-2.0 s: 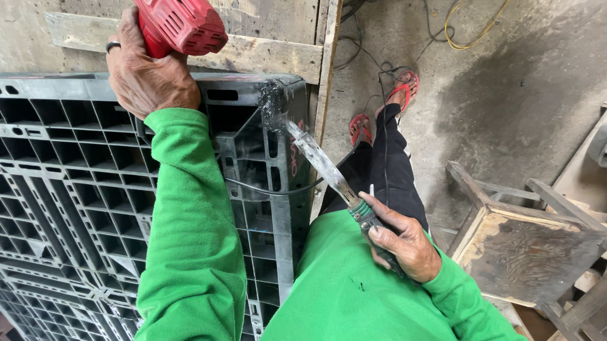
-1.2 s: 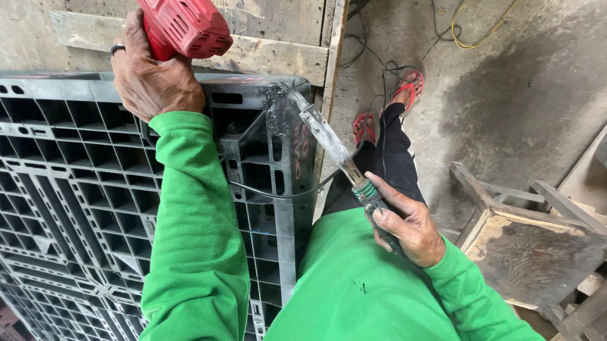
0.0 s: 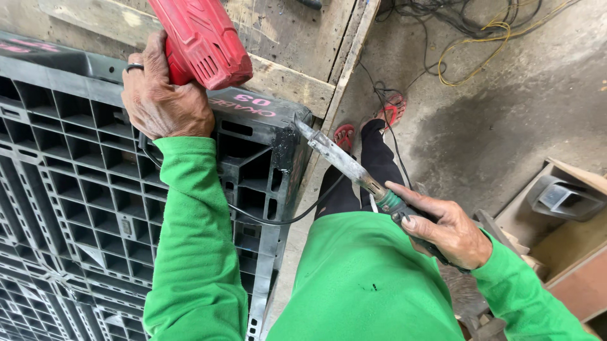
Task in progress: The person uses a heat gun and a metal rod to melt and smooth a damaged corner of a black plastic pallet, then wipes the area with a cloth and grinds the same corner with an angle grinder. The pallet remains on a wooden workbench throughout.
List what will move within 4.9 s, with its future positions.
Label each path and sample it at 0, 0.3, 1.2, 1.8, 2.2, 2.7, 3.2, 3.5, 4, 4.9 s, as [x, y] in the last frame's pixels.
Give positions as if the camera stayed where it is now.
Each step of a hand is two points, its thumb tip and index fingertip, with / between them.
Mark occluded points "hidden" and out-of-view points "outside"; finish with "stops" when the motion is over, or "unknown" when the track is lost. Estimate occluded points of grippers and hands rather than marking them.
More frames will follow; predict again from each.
red heat gun: [202, 43] [204, 48] [208, 55] [209, 57] [206, 56] [215, 39] [229, 22] [234, 17] [261, 10] [174, 37]
green-handled soldering iron: [375, 189] [372, 197] [382, 189] [391, 181] [382, 202] [354, 202] [348, 202] [351, 208] [377, 186] [371, 184]
left hand: [192, 62]/[161, 29] [198, 61]/[160, 31] [196, 70]/[164, 40] [192, 70]/[165, 36] [193, 70]/[163, 38] [182, 45]/[161, 21] [203, 7]/[195, 25] [206, 7]/[199, 24] [220, 10]/[201, 19] [227, 5]/[207, 10]
right hand: [407, 224]/[389, 190] [403, 232]/[386, 195] [418, 221]/[396, 187] [432, 207]/[406, 177] [416, 230]/[392, 197] [379, 238]/[368, 201] [368, 236]/[360, 199] [366, 245]/[364, 207] [389, 226]/[391, 187] [399, 233]/[379, 184]

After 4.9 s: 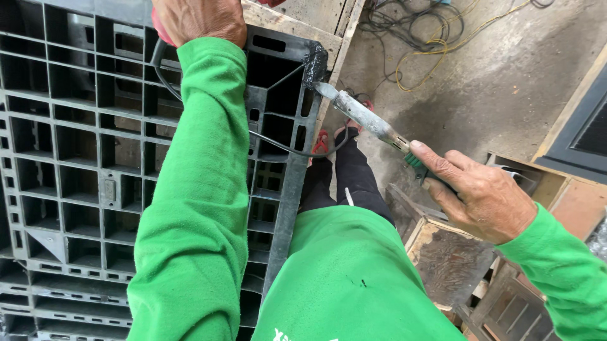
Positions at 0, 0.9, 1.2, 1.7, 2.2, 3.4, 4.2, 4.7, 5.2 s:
red heat gun: [163, 25] [166, 21] [166, 18] [167, 20] [165, 21] [157, 9] [161, 7] outside outside
green-handled soldering iron: [402, 147] [392, 137] [396, 113] [388, 126] [386, 111] [396, 140] [388, 129] [396, 125] [396, 113]
left hand: outside/[200, 1] outside/[209, 1] outside outside outside outside outside outside outside
right hand: [430, 190]/[414, 143] [421, 183]/[396, 134] [424, 162]/[410, 111] [419, 171]/[396, 118] [417, 160]/[396, 107] [422, 187]/[409, 141] [414, 177]/[395, 123] [421, 170]/[404, 119] [422, 152]/[406, 107]

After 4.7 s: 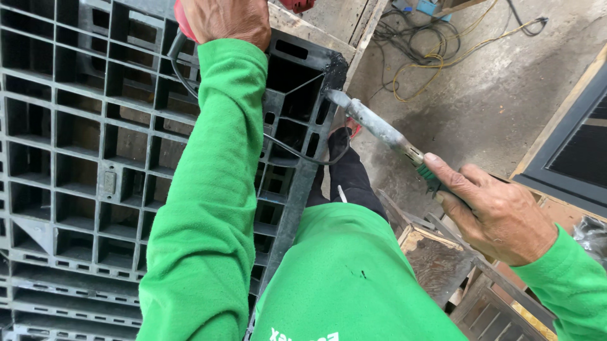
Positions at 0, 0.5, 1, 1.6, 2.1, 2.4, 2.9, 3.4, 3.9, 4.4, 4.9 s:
red heat gun: [292, 5] [289, 7] [284, 8] [281, 7] [277, 2] outside outside outside outside outside outside
green-handled soldering iron: [415, 157] [414, 144] [408, 138] [388, 169] [388, 153] [384, 150] [379, 172] [375, 152] [374, 150] [373, 158] [373, 163]
left hand: outside outside [260, 1]/outside [258, 3]/outside [253, 3]/outside outside outside outside outside outside outside
right hand: [437, 205]/[425, 153] [437, 185]/[425, 140] [427, 179]/[424, 136] [403, 206]/[403, 171] [398, 191]/[403, 153] [399, 187]/[398, 152] [389, 203]/[392, 169] [391, 184]/[385, 153] [399, 178]/[379, 152] [397, 186]/[378, 161] [398, 190]/[378, 165]

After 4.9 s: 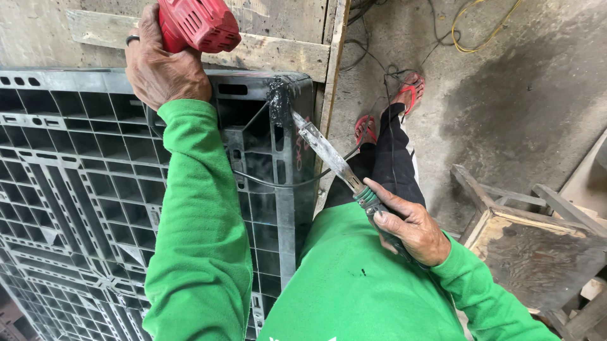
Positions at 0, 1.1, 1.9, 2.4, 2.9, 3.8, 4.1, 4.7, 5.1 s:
red heat gun: [199, 25] [193, 23] [214, 47] [197, 59] [178, 72] hidden hidden [188, 123] [185, 123]
green-handled soldering iron: [356, 186] [368, 176] [380, 175] [390, 171] [411, 147] [354, 134] [329, 164] [329, 162] [340, 142]
left hand: [192, 32]/[152, 3] [193, 32]/[148, 4] [194, 61]/[162, 26] unknown
right hand: [380, 218]/[367, 184] [390, 210]/[382, 175] [414, 213]/[391, 176] [427, 214]/[406, 174] [466, 193]/[433, 137] [416, 171]/[365, 125] [385, 197]/[334, 159] [387, 198]/[331, 157] [398, 180]/[346, 134]

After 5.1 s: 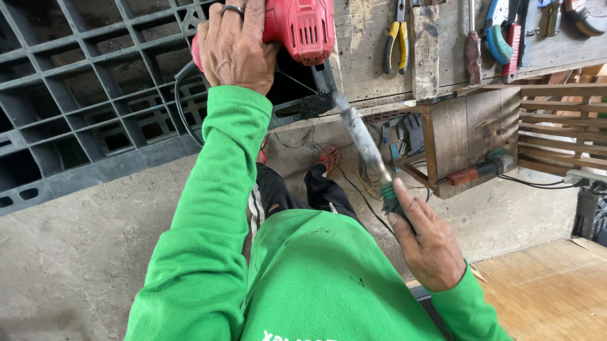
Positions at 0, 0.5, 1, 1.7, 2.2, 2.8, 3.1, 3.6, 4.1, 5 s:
red heat gun: [301, 27] [296, 29] [288, 31] [289, 26] [292, 19] [293, 15] [292, 16] [295, 21] [293, 17] [272, 17]
green-handled soldering iron: [384, 177] [370, 183] [386, 173] [381, 160] [373, 163] [375, 162] [371, 164] [352, 186] [347, 195] [472, 160]
left hand: [271, 44]/outside [268, 42]/outside [255, 39]/outside [259, 51]/outside [264, 52]/outside [265, 49]/outside [266, 50]/outside [270, 49]/outside [270, 45]/outside [289, 95]/[284, 78]
right hand: [392, 219]/[398, 179] [375, 224]/[383, 188] [392, 214]/[396, 177] [400, 206]/[395, 160] [394, 210]/[389, 163] [393, 207]/[390, 161] [387, 211]/[383, 163] [365, 230]/[365, 189] [354, 232]/[357, 199] [451, 195]/[470, 174]

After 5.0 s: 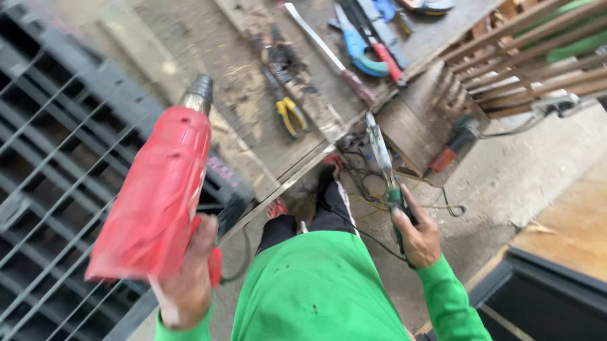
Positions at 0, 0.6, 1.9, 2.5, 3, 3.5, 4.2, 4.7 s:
red heat gun: [159, 194] [312, 150] hidden [412, 257] [418, 177] [441, 136] [456, 120] [456, 90]
green-handled soldering iron: [391, 183] [403, 11] hidden [411, 30] outside outside stops
left hand: [200, 233]/[194, 221] [337, 180]/[319, 170] outside [429, 209]/[415, 198] [425, 197]/[410, 190] [420, 163]/[426, 142] [433, 143]/[438, 129] outside
right hand: [396, 217]/[403, 190] [403, 42]/[407, 16] [495, 155]/[494, 147] [409, 55]/[413, 35] [366, 11]/outside [458, 135]/[459, 120] [455, 96]/[452, 85] [439, 48]/[426, 64]

